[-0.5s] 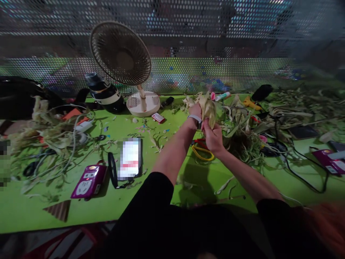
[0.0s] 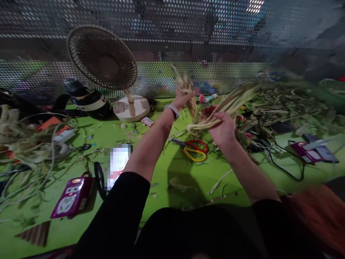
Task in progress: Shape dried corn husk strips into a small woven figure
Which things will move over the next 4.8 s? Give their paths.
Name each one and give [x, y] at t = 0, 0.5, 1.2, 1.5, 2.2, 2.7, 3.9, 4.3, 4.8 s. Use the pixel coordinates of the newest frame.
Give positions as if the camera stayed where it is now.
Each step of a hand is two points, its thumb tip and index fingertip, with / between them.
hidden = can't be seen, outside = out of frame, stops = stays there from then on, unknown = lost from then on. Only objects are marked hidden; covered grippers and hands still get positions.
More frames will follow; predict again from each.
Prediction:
bundle of dried corn husks: [186, 88] [185, 101] stops
corn husk leaf: [226, 108] [188, 115] [176, 136] [165, 141] [167, 142] [163, 139] [161, 134] [162, 136] [172, 131]
left hand: [192, 86]/[183, 83] [185, 132]/[176, 140] [175, 146]/[171, 144] [159, 144]/[157, 150] [159, 146]/[154, 152] [154, 143]/[149, 149] [167, 152]/[164, 155] [166, 155]/[165, 158] [173, 159]/[172, 160]
right hand: [217, 111]/[214, 110] [179, 125]/[181, 127] [175, 151]/[176, 149] [174, 151]/[175, 148] [182, 137]/[183, 138] [175, 147]/[176, 145] [184, 133]/[183, 136] [224, 111]/[225, 110] unknown

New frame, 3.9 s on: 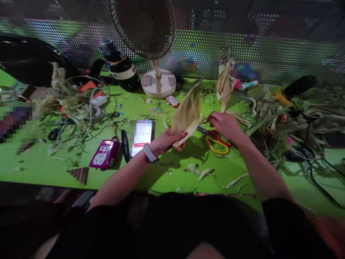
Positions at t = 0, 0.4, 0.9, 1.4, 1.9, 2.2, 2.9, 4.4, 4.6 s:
corn husk leaf: [187, 115] [188, 118] [200, 114] [194, 124] [195, 131] [193, 131] [191, 135] [158, 109] [172, 119]
pale corn husk strip: hidden hidden hidden hidden hidden hidden hidden [242, 107] [220, 126]
left hand: [190, 135]/[185, 137] [190, 138]/[187, 141] [196, 144]/[193, 144] [188, 132]/[185, 131] [189, 135]/[185, 136] [188, 134]/[186, 135] [186, 140]/[183, 145] [165, 115]/[164, 118] [182, 127]/[179, 127]
right hand: [210, 119]/[207, 122] [266, 103]/[266, 102] unknown

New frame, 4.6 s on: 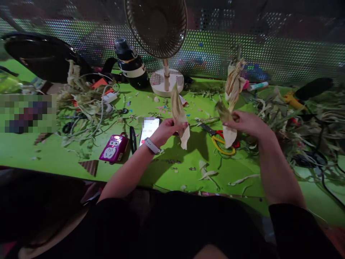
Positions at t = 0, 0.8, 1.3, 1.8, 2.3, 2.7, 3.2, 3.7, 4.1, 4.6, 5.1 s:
corn husk leaf: [180, 117] [199, 129] [198, 132] [198, 129] [197, 129] [198, 129] [199, 130] [194, 126] [187, 115] [178, 105] [197, 119]
greenish corn husk offcut: hidden hidden hidden hidden hidden hidden hidden [203, 118] [220, 110] [264, 93] hidden
left hand: [190, 125]/[187, 125] [196, 136]/[192, 138] [193, 139]/[189, 142] [190, 139]/[191, 139] [187, 136]/[189, 139] [189, 141]/[190, 141] [189, 138]/[189, 141] [187, 131]/[188, 132] [185, 120]/[187, 124] [175, 110]/[177, 114] [181, 121]/[180, 118]
right hand: [223, 122]/[230, 119] [194, 138]/[195, 140] [196, 140]/[197, 144] [196, 139]/[198, 138] [197, 137]/[196, 137] [196, 139]/[198, 140] [197, 139]/[200, 144] [201, 129]/[202, 131] [215, 117]/[215, 121] [242, 106]/[248, 112] [225, 126]/[232, 121]

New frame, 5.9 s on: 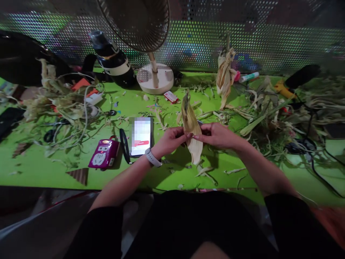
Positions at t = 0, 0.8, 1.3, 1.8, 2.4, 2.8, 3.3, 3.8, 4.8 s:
pale corn husk strip: [191, 129] [192, 133] [189, 123] [154, 107] [169, 115] [178, 124] [176, 123] [172, 118] [206, 130]
greenish corn husk offcut: hidden [203, 113] [203, 120] [259, 90] hidden hidden hidden hidden hidden
left hand: [193, 135]/[191, 138] [191, 139]/[187, 145] [186, 141]/[186, 140] [160, 108]/[159, 115] [184, 120]/[183, 123] [181, 119]/[180, 126] [165, 111]/[167, 114] [139, 102]/[142, 100] [174, 115]/[177, 123]
right hand: [194, 139]/[196, 139] [195, 139]/[200, 144] [193, 136]/[197, 138] [251, 103]/[253, 108] [186, 137]/[193, 142] [185, 143]/[193, 144] [187, 137]/[189, 141] [195, 134]/[196, 136] [232, 109]/[235, 112]

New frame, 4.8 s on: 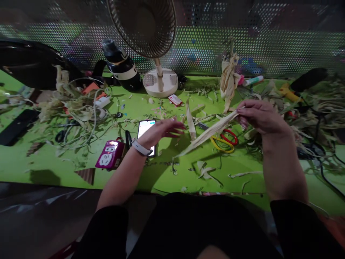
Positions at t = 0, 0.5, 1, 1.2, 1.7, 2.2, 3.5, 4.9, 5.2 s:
corn husk leaf: [191, 122] [189, 134] [209, 121] [195, 131] [198, 128] [205, 119] [205, 118] [194, 139] [195, 140]
pale corn husk strip: [209, 133] [171, 93] [181, 88] [192, 106] [201, 109] [199, 104] [198, 108] [190, 132] [191, 134]
left hand: [178, 117]/[181, 126] [173, 113]/[177, 116] [175, 117]/[177, 114] [183, 124]/[186, 125] [190, 129]/[193, 129] [193, 136]/[194, 136] [196, 142]/[199, 145] [185, 126]/[185, 124] [183, 124]/[185, 126]
right hand: [236, 113]/[239, 115] [197, 129]/[203, 132] [208, 121]/[206, 120] [208, 124]/[203, 126] [210, 125]/[202, 123] [222, 108]/[224, 93] [201, 122]/[205, 119] [189, 137]/[195, 143] [192, 138]/[199, 144]

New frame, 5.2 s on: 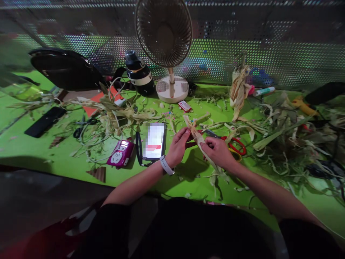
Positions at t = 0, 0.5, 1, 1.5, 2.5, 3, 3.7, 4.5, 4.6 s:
corn husk leaf: [204, 147] [204, 154] [208, 172] [215, 138] [219, 131] [215, 125] [170, 102] [188, 111] [193, 116]
pale corn husk strip: [199, 140] [200, 146] [207, 168] [215, 136] [219, 130] [215, 123] [170, 100] [188, 109] [193, 113]
thin curved corn husk strip: [201, 119] [201, 119] [201, 119] [201, 119] [201, 119] [201, 119] [192, 115] [203, 120] [196, 122]
left hand: [193, 130]/[194, 132] [196, 132]/[198, 130] [212, 148]/[211, 147] [214, 153]/[215, 148] [213, 150]/[209, 155] [201, 146]/[197, 156] [174, 121]/[173, 128] [188, 130]/[188, 137] [192, 133]/[192, 137]
right hand: [200, 145]/[206, 151] [199, 147]/[205, 152] [202, 134]/[200, 137] [222, 114]/[220, 116] [230, 114]/[225, 115] [228, 105]/[224, 107] [202, 114]/[201, 117] [202, 127]/[203, 126] [194, 135]/[197, 134]

